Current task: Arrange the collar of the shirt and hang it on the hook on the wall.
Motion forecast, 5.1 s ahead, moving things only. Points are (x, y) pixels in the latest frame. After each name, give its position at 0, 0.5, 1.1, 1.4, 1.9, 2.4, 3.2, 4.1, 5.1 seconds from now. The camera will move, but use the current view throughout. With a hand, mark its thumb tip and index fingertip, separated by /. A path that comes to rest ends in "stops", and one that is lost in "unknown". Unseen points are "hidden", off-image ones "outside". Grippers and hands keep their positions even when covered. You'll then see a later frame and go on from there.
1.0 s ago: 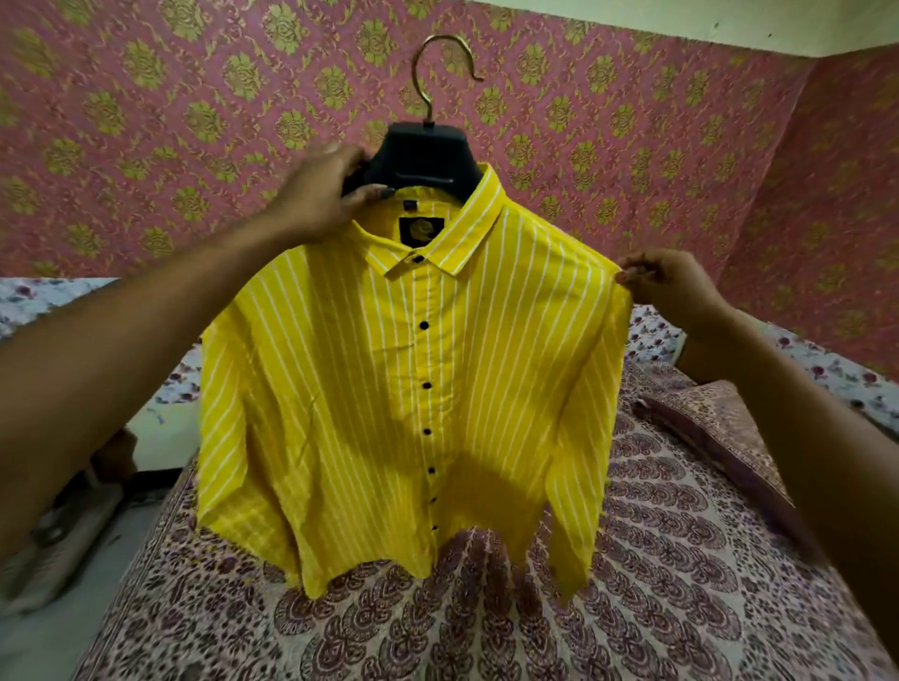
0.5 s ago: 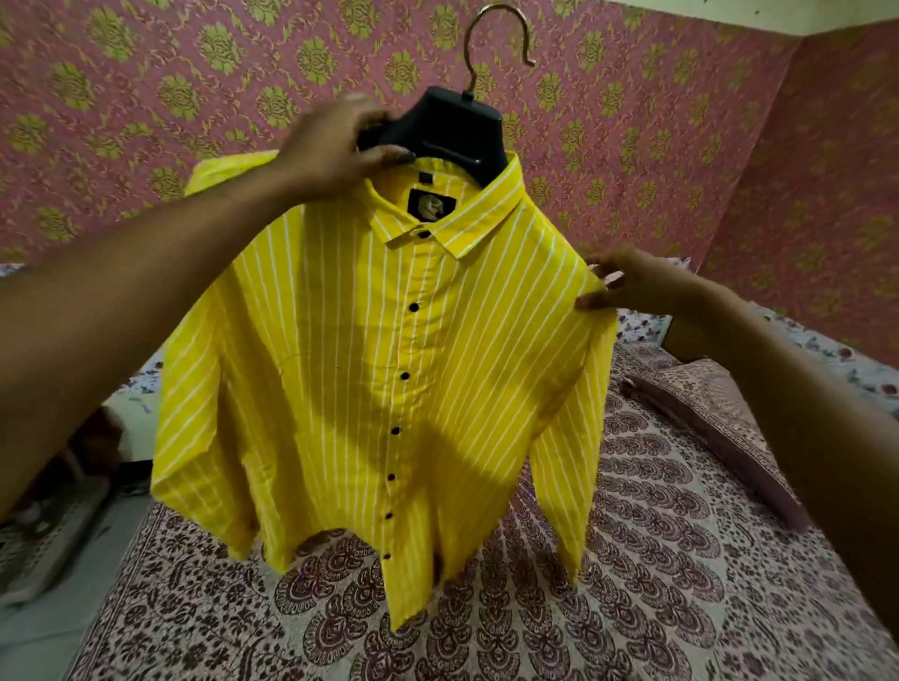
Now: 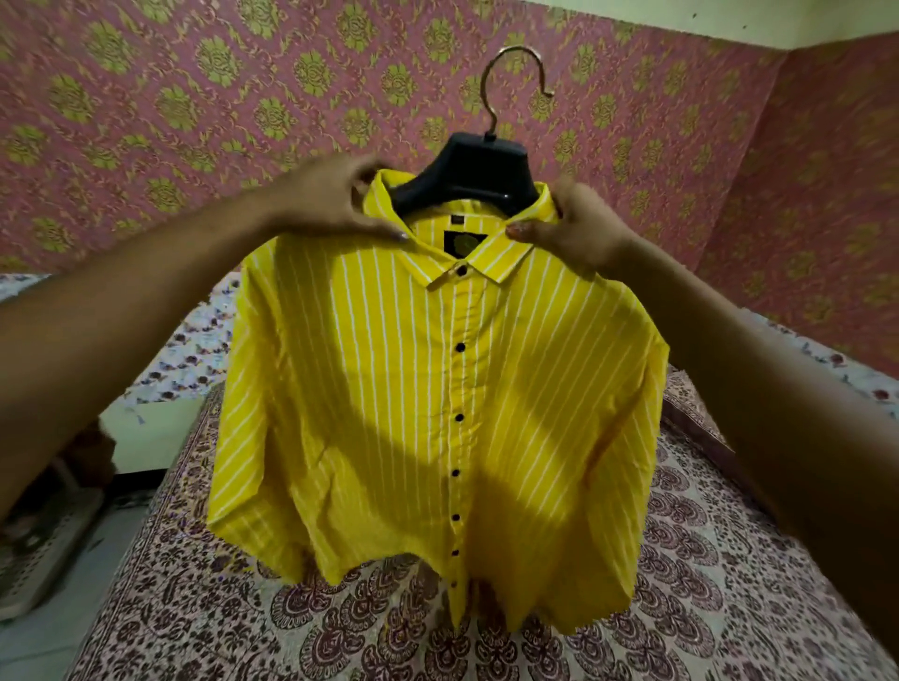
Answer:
yellow striped shirt: (447, 407) (458, 417) (460, 427) (463, 437) (492, 444) (555, 440) outside hidden hidden
black hanger with metal hook: (480, 166) (496, 175) (508, 188) (505, 191) (538, 205) (661, 201) outside hidden hidden
left hand: (409, 238)/(403, 187) (428, 235)/(428, 205) (454, 237)/(461, 192) (441, 251)/(432, 240) (425, 266)/(418, 245) (606, 227)/(607, 207) outside unknown
right hand: (506, 230)/(509, 221) (524, 229)/(516, 206) (509, 149)/(507, 156) (509, 150)/(505, 152) (538, 169)/(535, 170) (675, 163)/(669, 170) outside unknown

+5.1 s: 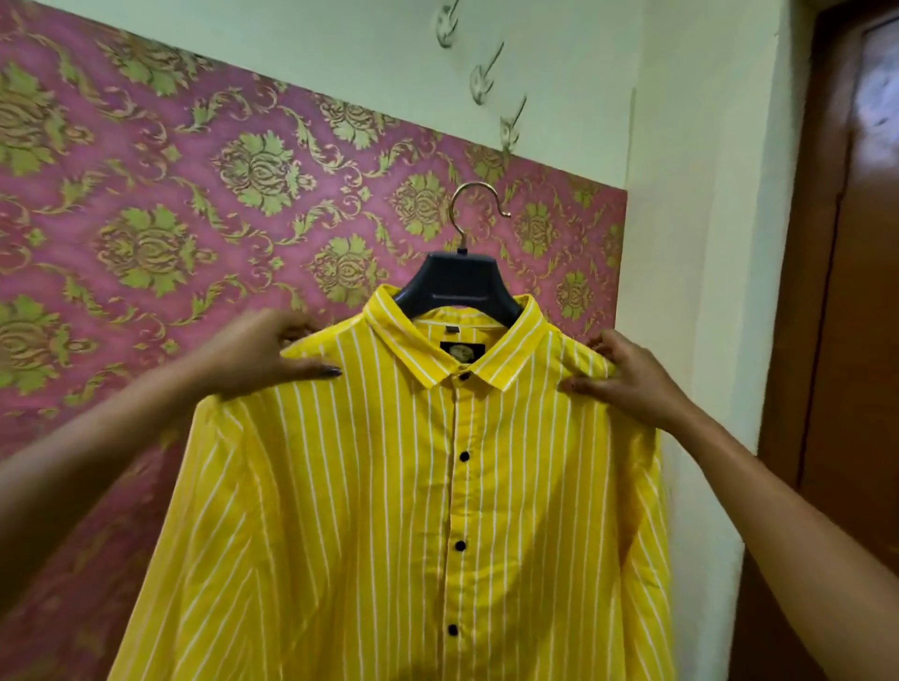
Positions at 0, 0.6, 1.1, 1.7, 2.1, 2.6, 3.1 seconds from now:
yellow striped shirt: (442, 527) (460, 336) (461, 282) (456, 300) (458, 322) stops
black hanger with metal hook: (461, 278) (475, 162) (475, 116) (478, 142) stops
left hand: (348, 372)/(330, 352) (372, 204)/(368, 184) (379, 130)/(370, 111) (393, 152)/(382, 133) (391, 199)/(383, 148) (399, 273)/(376, 194) (395, 382)/(400, 301)
right hand: (558, 387)/(578, 358) (548, 234)/(563, 224) (554, 178)/(558, 178) (533, 215)/(540, 213) (528, 231)/(557, 203) (530, 314)/(559, 248) (471, 374)/(492, 317)

